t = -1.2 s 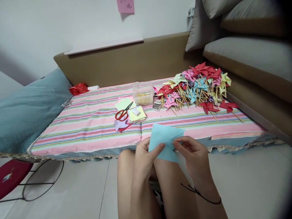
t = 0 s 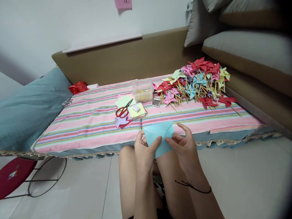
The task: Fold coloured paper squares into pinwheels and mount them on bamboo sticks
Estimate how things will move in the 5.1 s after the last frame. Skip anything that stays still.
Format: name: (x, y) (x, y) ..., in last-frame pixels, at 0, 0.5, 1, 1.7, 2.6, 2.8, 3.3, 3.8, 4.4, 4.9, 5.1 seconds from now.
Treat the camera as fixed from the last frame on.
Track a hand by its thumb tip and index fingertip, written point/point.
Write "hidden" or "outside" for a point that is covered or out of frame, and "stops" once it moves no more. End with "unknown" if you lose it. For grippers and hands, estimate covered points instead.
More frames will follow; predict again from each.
light blue paper pinwheel: (161, 137) (162, 148) (164, 154) (165, 155) (165, 144) (165, 146) (165, 149) (165, 149) (165, 149) (164, 146) (163, 144)
left hand: (161, 136)/(151, 132) (149, 133)/(145, 130) (159, 145)/(159, 146) (164, 150)/(157, 142) (164, 140)/(147, 136) (165, 143)/(149, 134) (164, 144)/(148, 135) (164, 144)/(148, 134) (164, 144)/(148, 135) (162, 142)/(147, 134) (161, 140)/(145, 134)
right hand: (167, 137)/(177, 124) (165, 143)/(173, 125) (165, 147)/(170, 129) (166, 149)/(169, 129) (166, 141)/(179, 123) (165, 143)/(176, 125) (165, 142)/(174, 125) (165, 142)/(174, 126) (164, 142)/(173, 126) (164, 142)/(172, 126) (163, 143)/(171, 127)

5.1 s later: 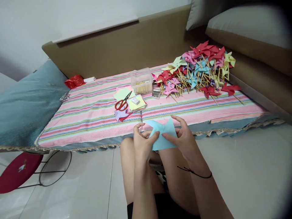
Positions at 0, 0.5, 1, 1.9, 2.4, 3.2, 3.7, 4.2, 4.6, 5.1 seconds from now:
light blue paper pinwheel: (162, 134) (163, 137) (150, 123) (160, 120) (163, 121) (163, 121) (166, 136) (165, 138) (170, 127) (166, 125)
left hand: (160, 131)/(145, 125) (162, 134)/(147, 126) (145, 124)/(134, 128) (159, 124)/(144, 126) (161, 125)/(144, 124) (160, 125)/(145, 125) (164, 136)/(148, 129) (164, 138)/(150, 128) (158, 128)/(148, 122) (164, 125)/(147, 123)
right hand: (163, 133)/(170, 117) (163, 135)/(168, 118) (160, 135)/(156, 133) (161, 125)/(169, 126) (165, 124)/(183, 115) (166, 125)/(182, 115) (167, 136)/(174, 115) (165, 138)/(172, 118) (171, 126)/(181, 116) (166, 125)/(178, 118)

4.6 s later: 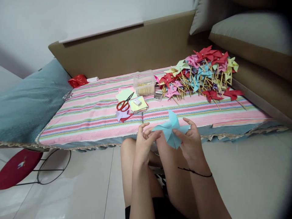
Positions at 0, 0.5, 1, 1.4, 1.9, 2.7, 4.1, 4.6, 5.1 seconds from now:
light blue paper pinwheel: (172, 129) (168, 127) (155, 127) (162, 126) (164, 126) (166, 125) (166, 131) (160, 129) (148, 124)
left hand: (160, 130)/(149, 123) (166, 127)/(149, 124) (153, 125)/(139, 125) (162, 127)/(145, 127) (163, 127)/(147, 127) (164, 127)/(148, 127) (165, 133)/(152, 125) (158, 128)/(145, 124) (146, 122)/(137, 124)
right hand: (173, 128)/(183, 119) (169, 127)/(180, 121) (170, 135)/(165, 133) (167, 130)/(168, 130) (166, 129)/(169, 130) (168, 127)/(185, 119) (166, 132)/(172, 117) (161, 126)/(164, 116) (161, 104)/(160, 105)

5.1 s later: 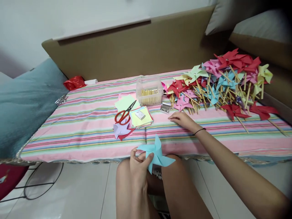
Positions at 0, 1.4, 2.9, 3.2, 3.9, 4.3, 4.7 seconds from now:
light blue paper pinwheel: (156, 154) (158, 147) (177, 181) (178, 183) (180, 184) stops
small metal thumbtack: hidden (171, 122) (185, 199) (185, 198) (189, 197) (188, 193) (188, 193)
left hand: (154, 152)/(140, 150) (156, 145)/(141, 145) (178, 189)/(148, 172) (182, 193)/(151, 174) (183, 192)/(152, 179) (185, 192)/(152, 178) (185, 193)/(152, 176)
right hand: (171, 120)/(169, 120) (170, 123)/(172, 123) (189, 194)/(191, 204) (187, 193)/(189, 200) (191, 194)/(192, 200) (192, 192)/(192, 194) (193, 193)/(192, 195)

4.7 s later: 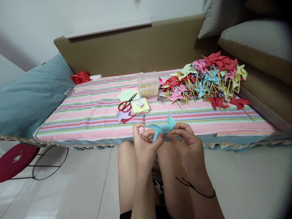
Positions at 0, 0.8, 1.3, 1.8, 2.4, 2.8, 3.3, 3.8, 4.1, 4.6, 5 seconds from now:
light blue paper pinwheel: (162, 129) (162, 129) (162, 129) (162, 130) (164, 130) (166, 134) (167, 139) (169, 138) (168, 134) (164, 132) (149, 127)
left hand: (164, 133)/(145, 127) (163, 133)/(144, 128) (164, 134)/(145, 128) (163, 133)/(145, 128) (164, 134)/(146, 128) (166, 136)/(147, 128) (167, 139)/(147, 127) (167, 138)/(148, 128) (167, 135)/(149, 126) (165, 132)/(152, 124) (146, 124)/(137, 123)
right hand: (169, 134)/(169, 135) (169, 134)/(169, 137) (168, 134)/(169, 136) (168, 134)/(168, 136) (168, 136)/(177, 129) (168, 139)/(184, 120) (170, 139)/(186, 119) (170, 138)/(185, 120) (169, 137)/(184, 117) (166, 132)/(175, 118) (156, 116)/(158, 111)

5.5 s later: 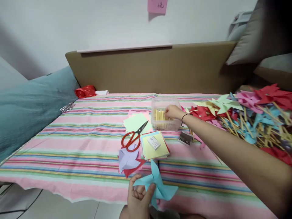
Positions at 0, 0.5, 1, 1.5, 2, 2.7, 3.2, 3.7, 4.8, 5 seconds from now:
light blue paper pinwheel: (156, 184) (154, 170) (168, 211) hidden hidden hidden hidden hidden hidden hidden
left hand: (154, 182)/(140, 175) (152, 168)/(140, 164) (166, 218)/(140, 184) unknown
right hand: (162, 113)/(163, 113) (159, 116)/(160, 115) (178, 116)/(175, 122) unknown

